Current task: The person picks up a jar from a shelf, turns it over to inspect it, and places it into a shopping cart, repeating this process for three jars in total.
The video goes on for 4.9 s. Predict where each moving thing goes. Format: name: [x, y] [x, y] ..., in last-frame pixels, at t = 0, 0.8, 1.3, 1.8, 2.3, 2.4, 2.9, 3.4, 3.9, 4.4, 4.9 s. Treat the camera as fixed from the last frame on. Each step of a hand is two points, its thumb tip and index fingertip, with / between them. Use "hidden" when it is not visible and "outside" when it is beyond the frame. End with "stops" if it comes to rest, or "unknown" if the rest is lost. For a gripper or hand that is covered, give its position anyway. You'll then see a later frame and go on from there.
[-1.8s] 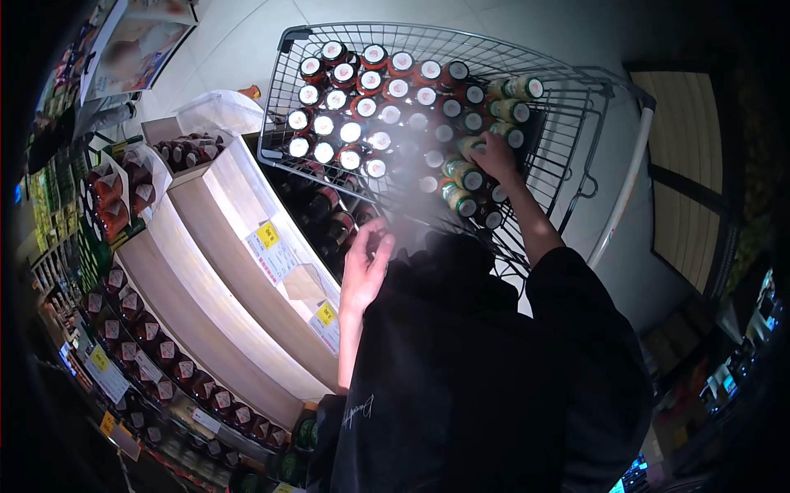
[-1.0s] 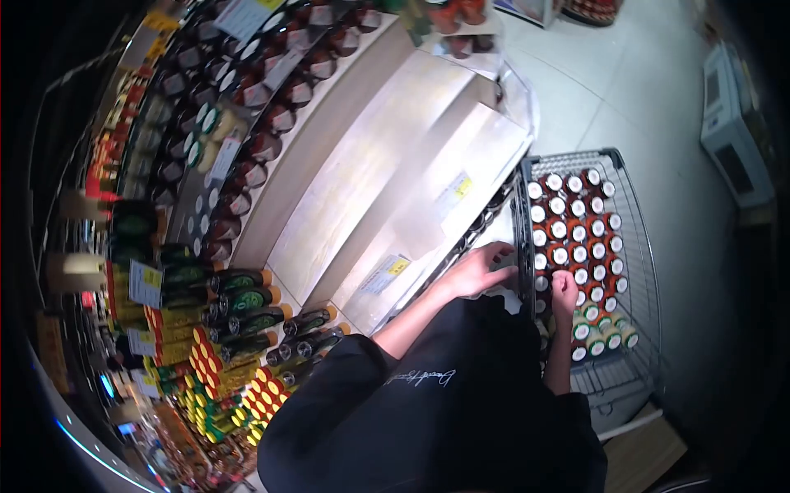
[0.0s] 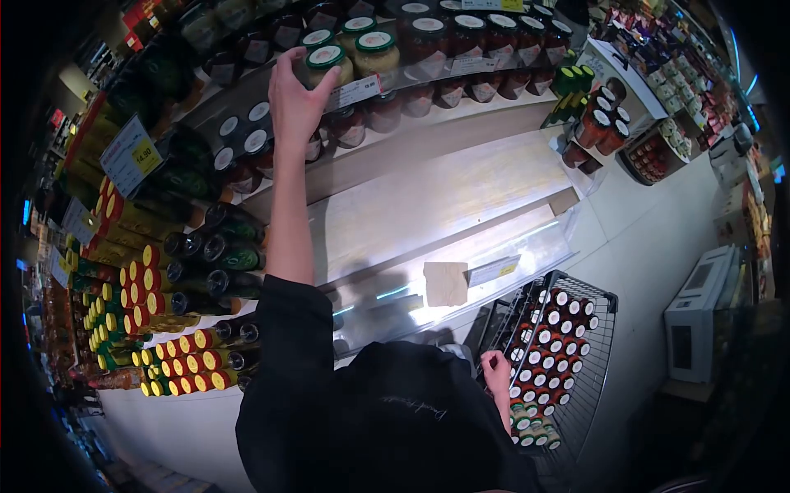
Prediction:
green-lidded jar of pale sauce: [328, 70] [363, 125] [460, 295] [456, 302] [451, 302] [451, 303] [448, 313] [453, 326] [461, 329] [463, 329] [466, 319]
left hand: [335, 68]/[303, 50] [370, 93]/[352, 76] [469, 258]/[467, 248] [455, 256]/[467, 262] [453, 254]/[460, 265] [447, 249]/[461, 264] [432, 261]/[458, 282] [441, 276]/[465, 297] [455, 275]/[473, 295] [460, 275]/[478, 297] [448, 276]/[477, 281]
right hand: [485, 357]/[486, 357] [484, 337]/[485, 337] [484, 291]/[448, 293] [477, 297]/[434, 297] [470, 298]/[427, 305] [471, 299]/[426, 306] [470, 310]/[427, 318] [475, 327]/[434, 332] [487, 337]/[441, 334] [489, 338]/[446, 334] [447, 342]/[477, 324]

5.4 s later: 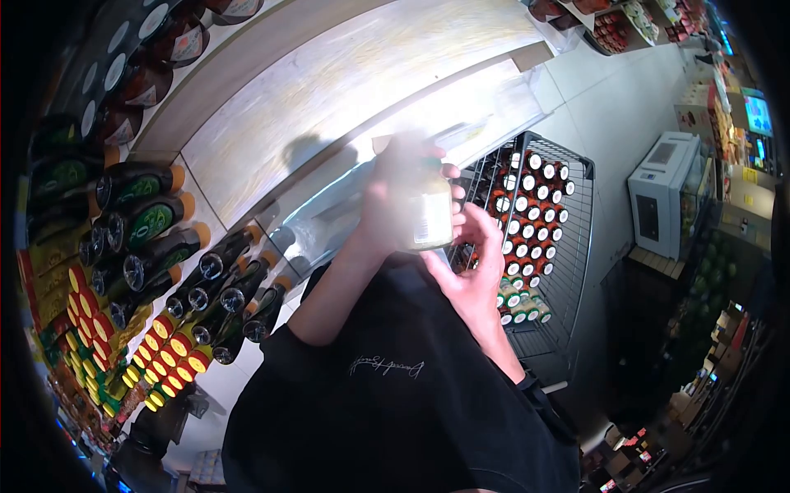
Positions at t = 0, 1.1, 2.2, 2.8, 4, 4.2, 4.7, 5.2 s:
green-lidded jar of pale sauce: [422, 207] [444, 219] [553, 250] [556, 301] [534, 297] [536, 299] [542, 301] hidden
left hand: [383, 144]/[441, 150] [417, 149]/[471, 169] [566, 209]/[558, 218] [573, 300]/[566, 277] [563, 292]/[551, 289] [565, 295]/[553, 291] [532, 287]/[524, 276] [499, 259]/[488, 246]
right hand: [422, 255]/[465, 212] [438, 261]/[497, 209] [525, 280]/[556, 240] [539, 285]/[536, 276] [524, 296]/[536, 299] [529, 297]/[537, 299] [527, 283]/[533, 283] [545, 297]/[551, 290]

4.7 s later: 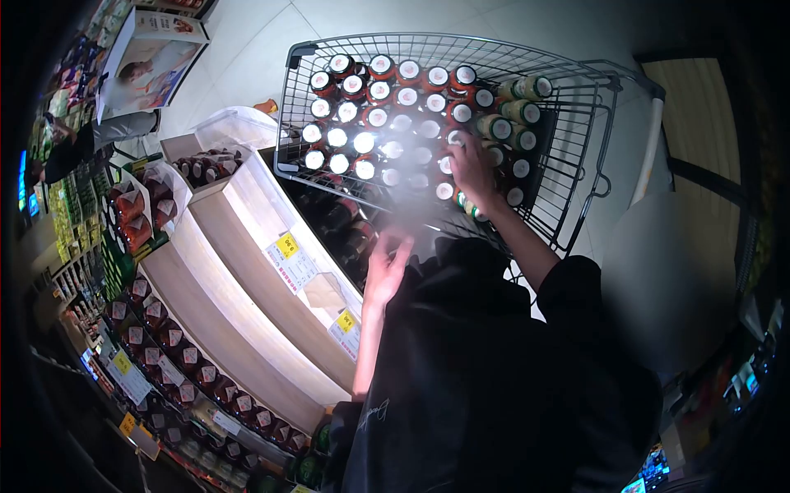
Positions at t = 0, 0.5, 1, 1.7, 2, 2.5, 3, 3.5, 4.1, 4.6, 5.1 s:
green-lidded jar of pale sauce: hidden hidden [220, 424] [220, 424] [220, 424] [218, 425] [217, 442] [229, 423] [259, 360] [265, 355] [266, 357]
left hand: [408, 239]/[405, 230] [380, 261]/[376, 254] [354, 284]/[354, 278] [267, 373]/[263, 368] [239, 433]/[235, 429] [215, 437]/[214, 442] [213, 449]/[219, 459] [224, 455]/[219, 445] [233, 394]/[228, 373] [238, 394]/[232, 363] [242, 397]/[232, 366]
right hand: [454, 158]/[457, 148] [464, 158]/[460, 137] [437, 127]/[436, 122] [401, 136]/[416, 149] [413, 175]/[424, 184] [418, 182]/[427, 193] [415, 180]/[424, 189] [316, 222]/[325, 216] [254, 389]/[266, 388] [261, 387]/[273, 388] [262, 386]/[278, 391]

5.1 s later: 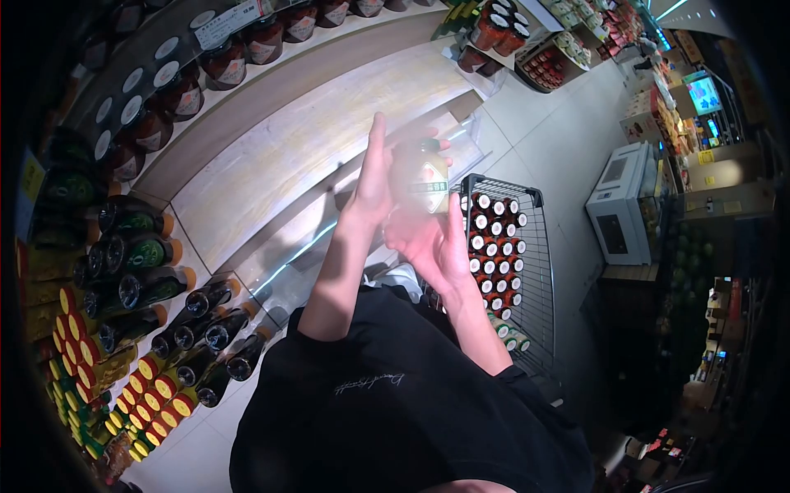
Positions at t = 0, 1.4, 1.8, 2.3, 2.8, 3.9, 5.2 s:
green-lidded jar of pale sauce: [421, 180] [422, 191] [423, 194] [425, 210] [450, 256] [518, 322] [511, 326]
left hand: [376, 115]/[437, 132] [385, 138]/[428, 146] [394, 139]/[431, 148] [417, 157]/[438, 169] [479, 217]/[479, 224] [520, 244]/[504, 255] [496, 275]/[487, 263]
right hand: [458, 194]/[398, 197] [468, 203]/[421, 203] [454, 203]/[410, 207] [455, 203]/[426, 201] [469, 245]/[460, 236] [521, 319]/[528, 329] [528, 304]/[533, 307]

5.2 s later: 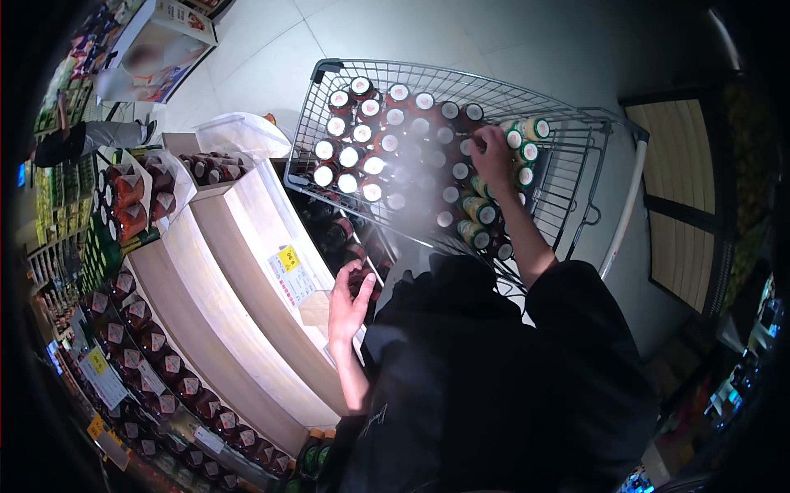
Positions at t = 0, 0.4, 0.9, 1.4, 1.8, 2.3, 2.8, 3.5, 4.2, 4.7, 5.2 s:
green-lidded jar of pale sauce: hidden hidden [183, 434] [183, 434] [183, 434] [183, 434] [182, 433] [183, 438] [254, 406] [301, 339] [317, 303]
left hand: [373, 276]/[362, 265] [341, 308]/[326, 294] [294, 365]/[283, 353] [305, 423]/[297, 420] [304, 435]/[294, 432] [210, 457]/[203, 459] [176, 442]/[173, 450] [176, 445]/[175, 458] [244, 436]/[214, 423] [250, 360]/[254, 336] [274, 323]/[277, 298]
right hand: [470, 144]/[478, 136] [399, 218]/[401, 207] [386, 249]/[384, 234] [366, 225]/[361, 207] [396, 243]/[393, 227] [403, 297]/[403, 276] [401, 297]/[401, 277] [400, 301]/[400, 280] [287, 376]/[281, 367] [292, 339]/[276, 369] [322, 299]/[287, 324]

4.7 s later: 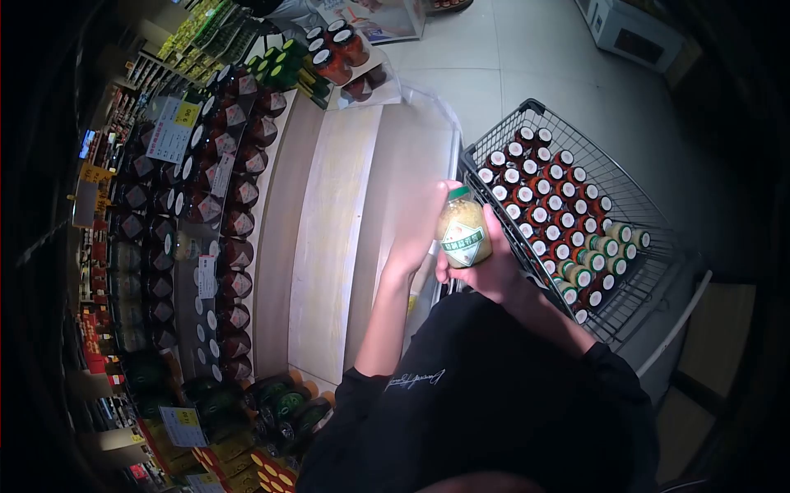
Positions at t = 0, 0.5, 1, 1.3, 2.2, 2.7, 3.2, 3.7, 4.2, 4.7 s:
green-lidded jar of pale sauce: [464, 229] [496, 214] [509, 220] [517, 225] [521, 245] [524, 255] [542, 260] [566, 268] [633, 219] [631, 222]
left hand: [444, 191]/[453, 184] [487, 184]/[496, 174] [505, 183]/[511, 180] [518, 185]/[529, 202] [522, 190]/[545, 208] [530, 198]/[559, 225] [564, 212]/[560, 232] [582, 239]/[569, 238] [532, 232]/[531, 245] [524, 246]/[518, 253]
right hand: [488, 206]/[441, 225] [528, 197]/[486, 198] [545, 206]/[504, 205] [555, 213]/[513, 219] [583, 239]/[553, 234] [581, 242]/[559, 238] [584, 246]/[570, 234] [572, 259]/[580, 239] [634, 215]/[644, 221] [629, 218]/[642, 222]

